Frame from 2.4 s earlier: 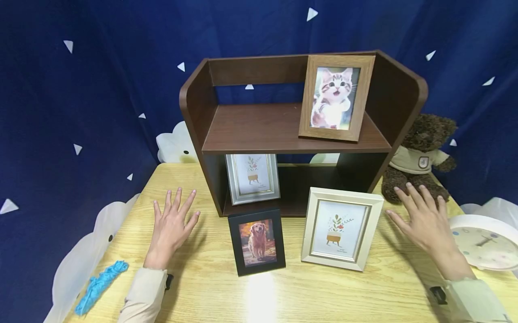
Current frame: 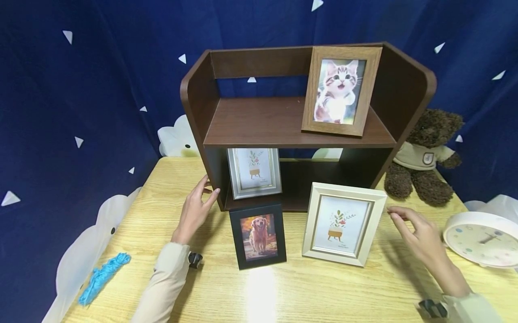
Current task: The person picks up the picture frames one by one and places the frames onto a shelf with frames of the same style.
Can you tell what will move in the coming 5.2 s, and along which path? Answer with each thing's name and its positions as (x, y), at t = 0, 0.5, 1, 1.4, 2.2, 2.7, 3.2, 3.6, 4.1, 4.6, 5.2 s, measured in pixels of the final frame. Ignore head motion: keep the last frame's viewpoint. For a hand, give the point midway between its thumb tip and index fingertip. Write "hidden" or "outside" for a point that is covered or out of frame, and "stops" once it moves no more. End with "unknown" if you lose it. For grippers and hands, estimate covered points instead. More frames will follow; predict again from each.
right hand: (393, 212) (381, 227) (371, 235) (367, 237) stops

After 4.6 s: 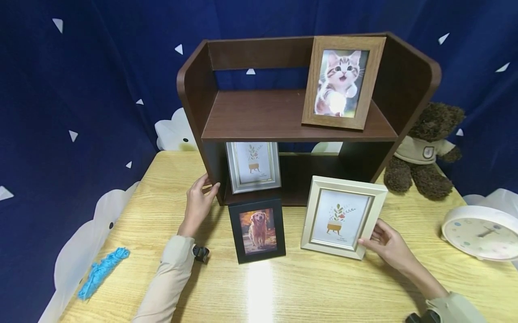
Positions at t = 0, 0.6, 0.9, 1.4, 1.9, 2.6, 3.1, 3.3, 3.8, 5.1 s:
cream picture frame with plant print: (342, 217) (342, 218) (342, 218) (339, 216) (341, 209) (341, 199) (338, 193) (338, 190) (335, 187) (328, 178)
right hand: (363, 229) (364, 231) (365, 232) (363, 230) (364, 224) (364, 214) (362, 207) (360, 204) (357, 201) (349, 189)

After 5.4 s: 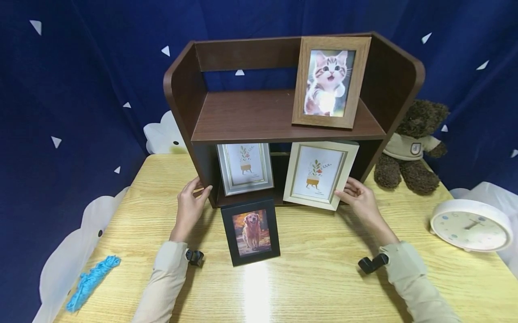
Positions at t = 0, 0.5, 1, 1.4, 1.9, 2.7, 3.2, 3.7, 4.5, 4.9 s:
cream picture frame with plant print: (318, 175) (314, 173) (312, 170) (311, 168) stops
right hand: (339, 185) (337, 183) (335, 180) (334, 178) (332, 178) stops

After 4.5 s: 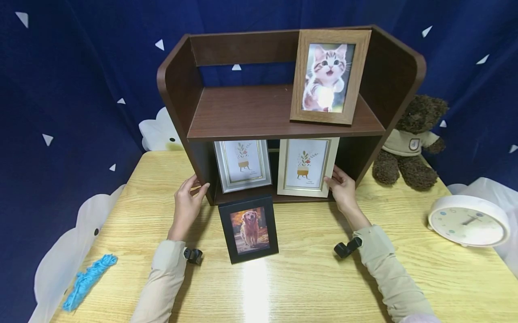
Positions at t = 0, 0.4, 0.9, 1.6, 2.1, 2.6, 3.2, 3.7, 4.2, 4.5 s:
right hand: (330, 171) (330, 171) (330, 171) (333, 171) (336, 179) (344, 187) (357, 188) (362, 179) (358, 174) (358, 174)

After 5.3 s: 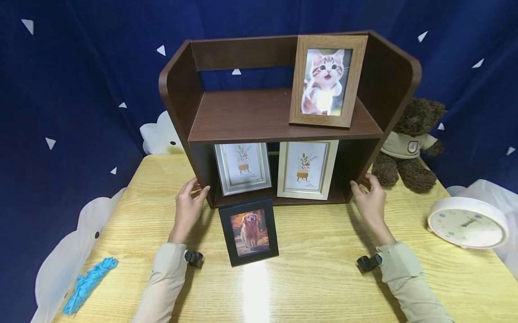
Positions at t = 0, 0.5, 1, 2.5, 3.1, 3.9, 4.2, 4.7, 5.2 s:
left hand: (208, 182) (208, 182) (204, 192) (236, 236) stops

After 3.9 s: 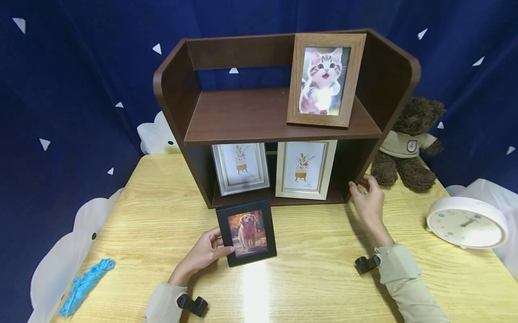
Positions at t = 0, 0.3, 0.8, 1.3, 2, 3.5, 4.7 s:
black picture frame with dog photo: (248, 232) (247, 232) (247, 233) (248, 234) (250, 234) (243, 210) (235, 174)
left hand: (238, 237) (238, 237) (238, 237) (237, 235) (238, 234) (229, 215) (220, 183)

